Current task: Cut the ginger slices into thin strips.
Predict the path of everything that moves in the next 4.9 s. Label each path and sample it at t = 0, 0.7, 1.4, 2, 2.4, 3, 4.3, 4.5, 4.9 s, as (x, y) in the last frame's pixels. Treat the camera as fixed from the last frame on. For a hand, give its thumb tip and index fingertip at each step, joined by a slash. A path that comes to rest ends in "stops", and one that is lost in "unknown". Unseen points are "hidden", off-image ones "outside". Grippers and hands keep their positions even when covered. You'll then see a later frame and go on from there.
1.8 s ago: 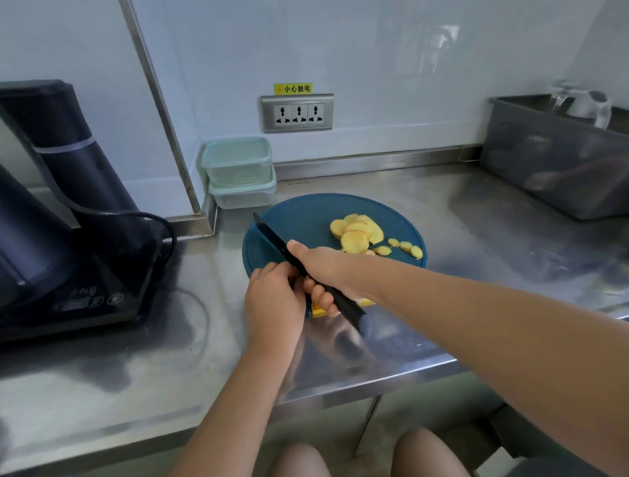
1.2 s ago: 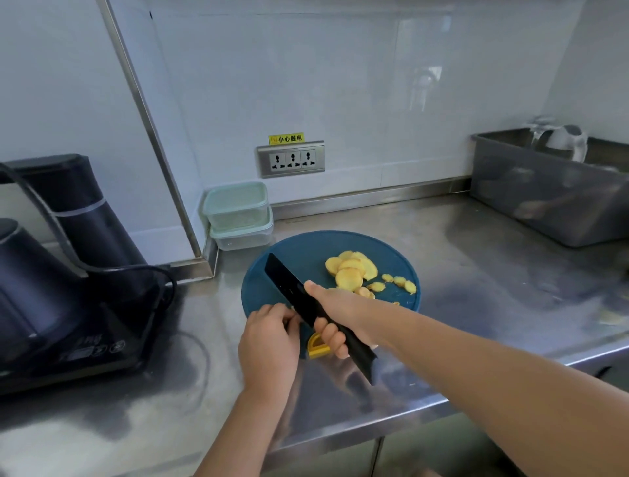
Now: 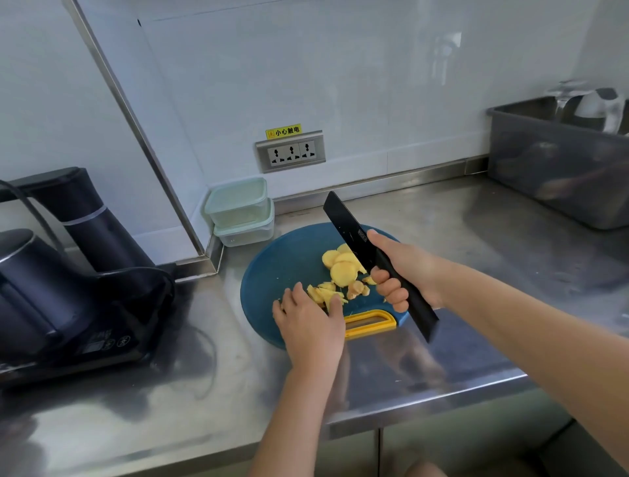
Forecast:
black kitchen knife: (371, 256) (385, 255) (386, 258) (377, 240) (381, 242) (373, 253) (343, 271) (359, 258) (412, 237)
pile of thin ginger strips: (324, 295) (319, 291) (325, 293) (312, 295) (303, 297) (289, 301) (289, 301) (289, 301) (303, 298)
left hand: (331, 292)/(294, 281) (321, 288)/(305, 273) (326, 289)/(332, 282) (326, 285)/(282, 274) (332, 280)/(323, 273) (259, 258)/(260, 250) (276, 257)/(293, 259) (259, 248)/(271, 248) (327, 300)/(304, 262)
right hand: (364, 232)/(386, 274) (375, 231)/(402, 274) (375, 234)/(401, 277) (383, 231)/(396, 269) (380, 242)/(416, 273) (365, 268)/(417, 272) (351, 289)/(392, 269) (369, 278)/(416, 260) (398, 249)/(451, 254)

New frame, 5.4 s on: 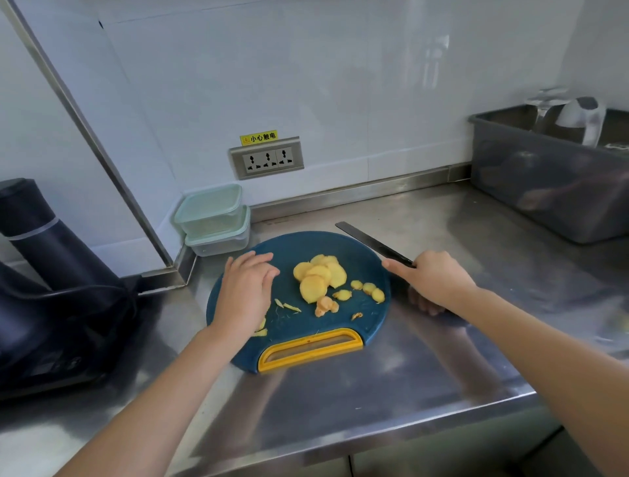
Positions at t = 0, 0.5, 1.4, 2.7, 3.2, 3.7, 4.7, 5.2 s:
left hand: (268, 267)/(278, 268) (364, 283)/(361, 274) (387, 300)/(389, 291) (374, 287)/(376, 273) (357, 288)/(362, 281) (364, 285)/(365, 279) (370, 291)/(376, 282) (371, 293)/(373, 285)

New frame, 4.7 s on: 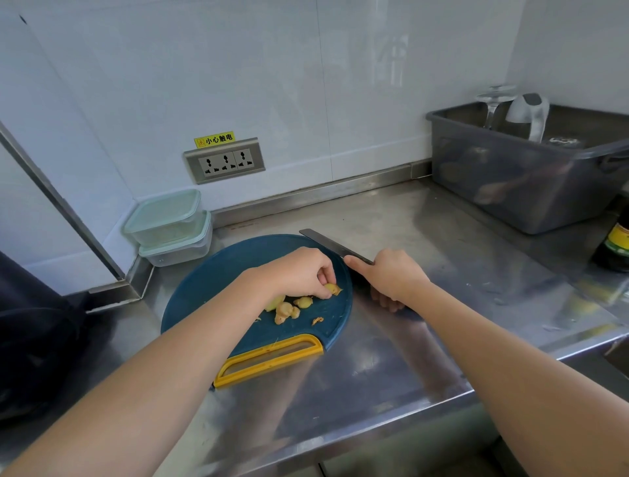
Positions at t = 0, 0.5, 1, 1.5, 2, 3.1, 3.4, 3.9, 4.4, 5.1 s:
stack of small ginger slices: (333, 289) (332, 292) (332, 298) (330, 297) (330, 297) (326, 294) (320, 311) (323, 307) stops
small ginger slice: (304, 302) (304, 302) (304, 302) (300, 308) (320, 319) (319, 317) hidden hidden hidden hidden
left hand: (330, 294)/(337, 284) (331, 296)/(334, 287) (331, 303)/(337, 292) (302, 310)/(303, 307) (325, 308)/(326, 301) (330, 305)/(331, 296) (321, 323)/(328, 310) (323, 315)/(337, 305) (331, 318)/(326, 311) (333, 312)/(337, 298)

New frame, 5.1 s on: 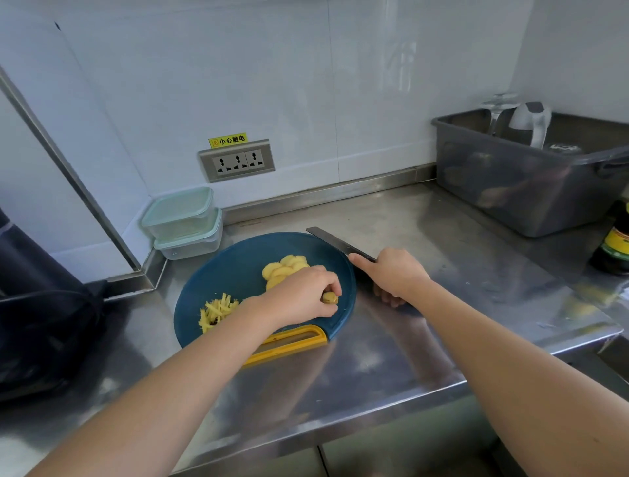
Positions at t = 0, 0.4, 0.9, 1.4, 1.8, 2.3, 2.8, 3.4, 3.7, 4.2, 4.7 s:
black kitchen knife: (361, 256) (359, 253) (359, 253) (360, 264) (361, 292) (356, 313) (357, 308) (357, 310) (353, 310) (355, 305) (351, 304)
pile of large ginger slices: (284, 269) (305, 267) (279, 268) (254, 278) stops
left hand: (337, 304)/(341, 292) (324, 267)/(325, 262) (290, 274)/(289, 272) (341, 298)/(332, 279) (334, 300)/(327, 289) (329, 301)/(331, 298) (332, 305)/(329, 303) (332, 305)/(329, 305) (329, 307)/(326, 308) (329, 309)/(325, 309) (330, 312)/(326, 308)
right hand: (350, 253)/(377, 293) (350, 253)/(377, 292) (352, 252)/(377, 292) (351, 251)/(378, 287) (349, 269)/(375, 308) (349, 290)/(368, 331) (347, 285)/(368, 327) (345, 285)/(372, 326) (338, 284)/(368, 325) (346, 276)/(368, 317) (338, 277)/(367, 317)

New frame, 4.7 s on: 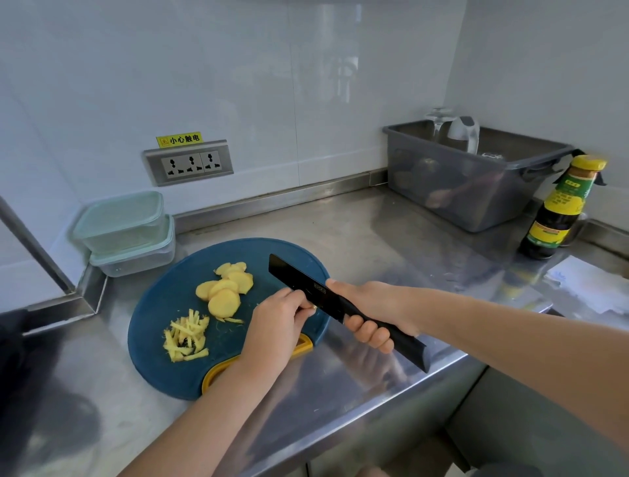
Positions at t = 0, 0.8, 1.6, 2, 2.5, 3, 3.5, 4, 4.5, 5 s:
right hand: (323, 281)/(358, 317) (316, 283)/(351, 320) (322, 281)/(358, 319) (314, 286)/(350, 325) (332, 282)/(361, 323) (325, 281)/(360, 317) (324, 282)/(359, 319) (313, 288)/(349, 326) (332, 277)/(359, 318) (322, 282)/(358, 316)

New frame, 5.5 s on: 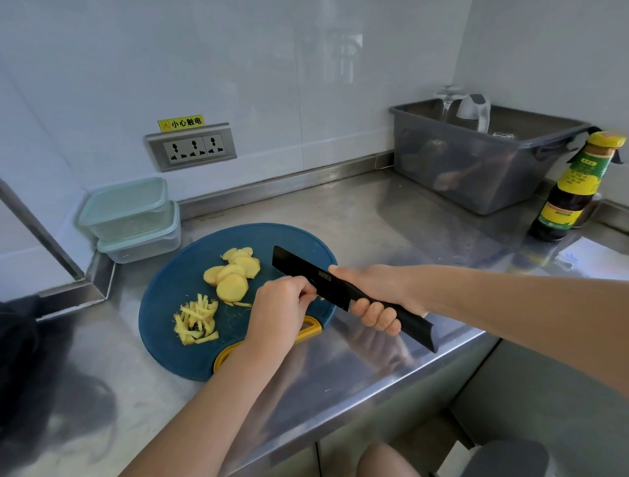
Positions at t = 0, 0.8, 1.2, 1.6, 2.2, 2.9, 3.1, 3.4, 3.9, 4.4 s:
black kitchen knife: (347, 294) (347, 298) (333, 281) (345, 286) (340, 292) (371, 285) (369, 296) (373, 306) (342, 335) (303, 342)
pile of large ginger slices: (232, 274) (232, 274) (232, 274) (232, 274) (232, 274) (232, 274) (232, 274) (232, 274) (234, 296) (221, 281)
ginger end pieces with peel: hidden hidden hidden hidden hidden (274, 298) (274, 294) (277, 263) stops
stack of small ginger slices: hidden hidden (318, 285) (318, 285) (318, 285) (318, 285) (318, 285) (318, 285) (299, 300) (273, 311)
left hand: (315, 288)/(316, 283) (314, 289)/(310, 279) (287, 269)/(309, 257) (325, 280)/(331, 281) (314, 259)/(317, 265) (289, 304)/(279, 279) (279, 296)/(274, 282) (283, 263)/(275, 253) (257, 305)/(252, 284) (226, 269)/(222, 261)
right hand: (327, 267)/(364, 299) (332, 267)/(360, 307) (318, 298)/(367, 300) (335, 299)/(374, 298) (347, 304)/(386, 301) (348, 277)/(397, 309) (351, 279)/(384, 317) (359, 284)/(385, 327) (329, 314)/(354, 371) (291, 328)/(312, 378)

